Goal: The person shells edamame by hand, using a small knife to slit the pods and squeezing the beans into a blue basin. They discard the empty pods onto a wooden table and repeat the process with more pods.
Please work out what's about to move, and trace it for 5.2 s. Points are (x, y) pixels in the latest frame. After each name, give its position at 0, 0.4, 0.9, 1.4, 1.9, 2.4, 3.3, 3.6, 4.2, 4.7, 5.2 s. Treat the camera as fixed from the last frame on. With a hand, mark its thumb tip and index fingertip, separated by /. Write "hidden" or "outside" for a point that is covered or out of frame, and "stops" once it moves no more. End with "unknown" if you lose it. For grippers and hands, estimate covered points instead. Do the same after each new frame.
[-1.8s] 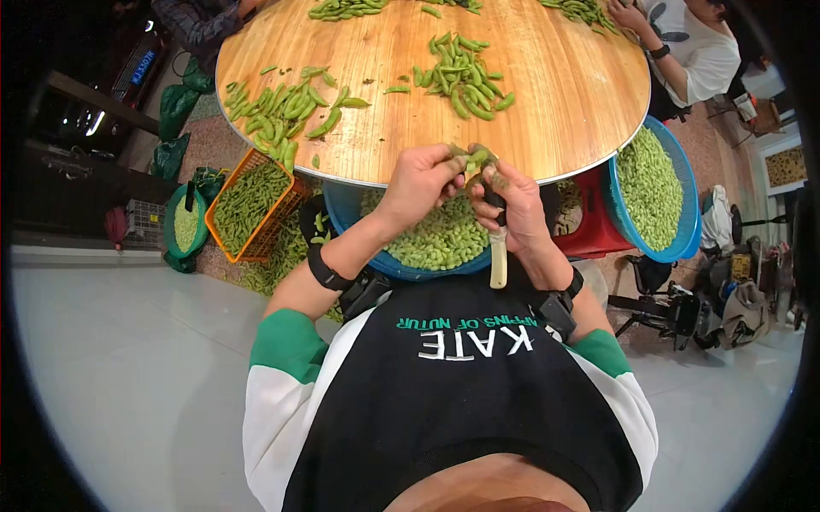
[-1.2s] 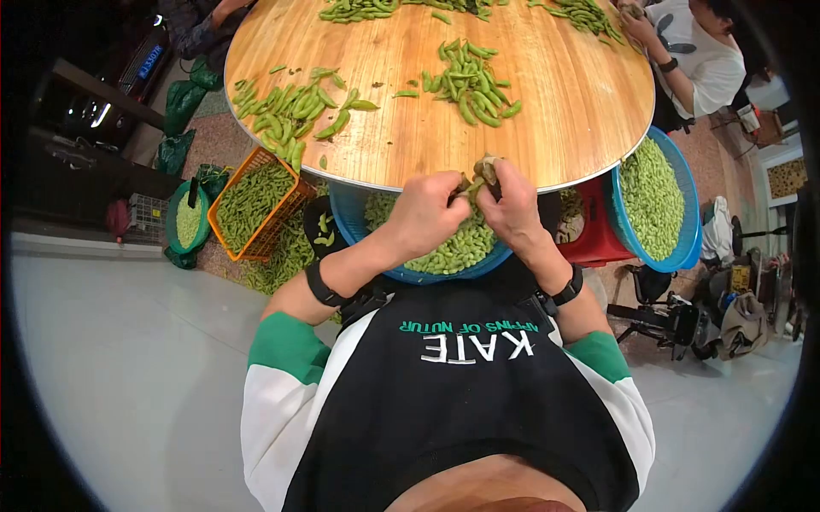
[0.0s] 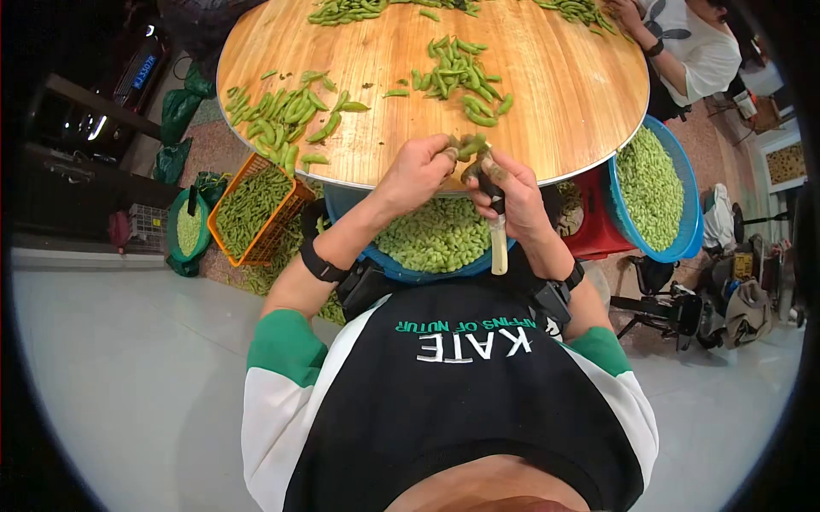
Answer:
green edamame pod: (470, 147) (468, 150) (474, 154) (467, 159) (466, 161) (467, 155) (465, 162) (466, 165) stops
left hand: (450, 154)/(452, 167) (451, 159)/(448, 165) (448, 146)/(469, 150) (451, 173)/(449, 165) (450, 161)/(460, 167) (459, 174)/(452, 171) (457, 173)/(458, 165) (457, 169)/(460, 159) (453, 174)/(461, 165) (462, 177)/(466, 172) (453, 175)/(450, 171)
right hand: (489, 162)/(471, 152) (491, 163)/(472, 157) (492, 166)/(471, 153) (486, 166)/(464, 154) (480, 172)/(463, 158) (477, 175)/(461, 168) (475, 183)/(464, 184) (473, 185)/(466, 176) (486, 176)/(467, 159) (481, 175)/(463, 156) (477, 182)/(464, 159)

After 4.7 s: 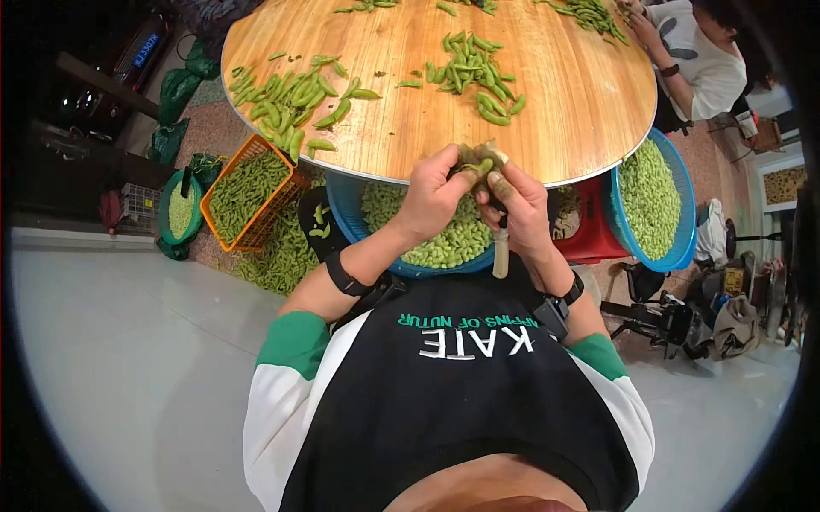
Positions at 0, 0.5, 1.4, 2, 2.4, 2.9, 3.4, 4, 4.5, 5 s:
small knife with cream handle: (501, 233) (500, 231) (504, 225) (510, 210) (504, 206) (513, 216) (491, 181) (478, 216) (497, 211) (483, 205)
pale shelled bean: hidden hidden hidden (472, 162) (472, 162) (472, 162) (472, 160) (457, 198) hidden hidden
pile of empty edamame pods: (290, 101) (290, 101) (290, 101) (290, 101) (290, 101) (290, 101) (290, 101) (290, 101) (290, 101) (272, 101)
left hand: (477, 174)/(481, 170) (467, 171)/(464, 167) (471, 188)/(467, 185) (413, 115)/(423, 106) (409, 81)/(412, 77) (395, 91)/(402, 79) (398, 114)/(398, 103) (381, 113)/(375, 108) (389, 92)/(388, 92) (350, 85)/(346, 61)
right hand: (495, 174)/(478, 153) (491, 180)/(478, 156) (487, 178)/(482, 169) (486, 189)/(485, 186) (479, 202)/(489, 198) (492, 210)/(497, 201) (485, 174)/(485, 162) (469, 216)/(468, 200) (465, 192)/(464, 176) (456, 195)/(458, 186)

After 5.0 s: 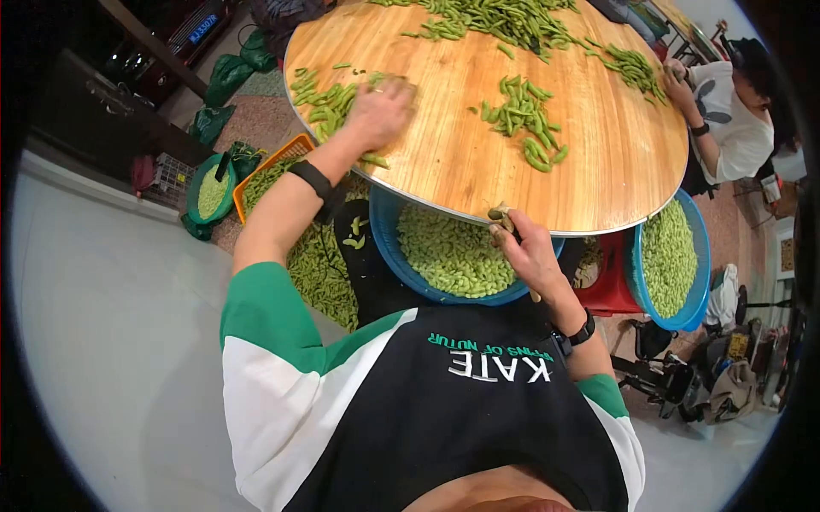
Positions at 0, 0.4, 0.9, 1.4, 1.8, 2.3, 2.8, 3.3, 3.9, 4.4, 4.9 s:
small knife with cream handle: (518, 243) (525, 246) (531, 269) (533, 273) (535, 260) (534, 264) (537, 264) (536, 238) (540, 275) (544, 275) (548, 282)
pile of empty edamame pods: (337, 109) (294, 177) hidden hidden hidden hidden hidden hidden hidden hidden hidden
short edamame pod: hidden hidden (493, 112) (500, 113) (524, 173) (525, 197) (526, 208) (513, 202) hidden hidden hidden
green edamame pod: (537, 163) (537, 163) (537, 163) (537, 163) (537, 163) (537, 163) (537, 163) (537, 163) (543, 165) (548, 199) (544, 203)
left hand: (411, 109)/(410, 86) (286, 115)/(276, 107) (343, 104)/(342, 96) (488, 111)/(489, 100) (511, 177)/(513, 178) (512, 202)/(515, 201) (512, 207)/(519, 204) (500, 204)/(505, 197) (531, 163)/(538, 162) (537, 202)/(537, 203) (535, 202)/(536, 204)
right hand: (496, 230)/(497, 222) (501, 232)/(505, 226) (517, 226)/(506, 217) (527, 227)/(515, 211) (542, 206)/(532, 183) (530, 217)/(514, 206) (531, 225)/(517, 197) (521, 221)/(526, 201) (544, 228)/(534, 209) (556, 222)/(543, 207) (554, 225)/(541, 221)

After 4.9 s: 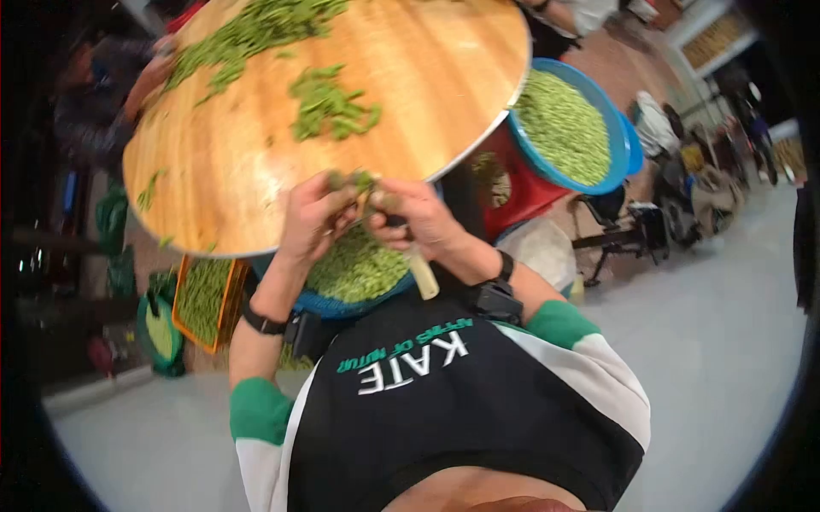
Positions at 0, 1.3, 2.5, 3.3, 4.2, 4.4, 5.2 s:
small knife with cream handle: (411, 253) (381, 214) (394, 271) (384, 238) (385, 246) (418, 237) (388, 249)
green edamame pod: (361, 182) (346, 216) (344, 226) (352, 226) hidden hidden hidden
green edamame pod: (372, 119) (372, 119) (372, 119) (372, 119) (372, 119) (361, 129) (351, 173)
left hand: (351, 188)/(355, 188) (337, 236)/(333, 238) (338, 232)/(340, 232) (337, 234)/(341, 238) (339, 132)/(348, 124) (341, 142)/(343, 133) (338, 188)/(335, 180)
right hand: (380, 198)/(366, 203) (362, 218)/(353, 194) (364, 236)/(344, 218) (361, 246)/(346, 224) (370, 247)/(358, 232) (384, 223)/(373, 204) (361, 189)/(340, 180)

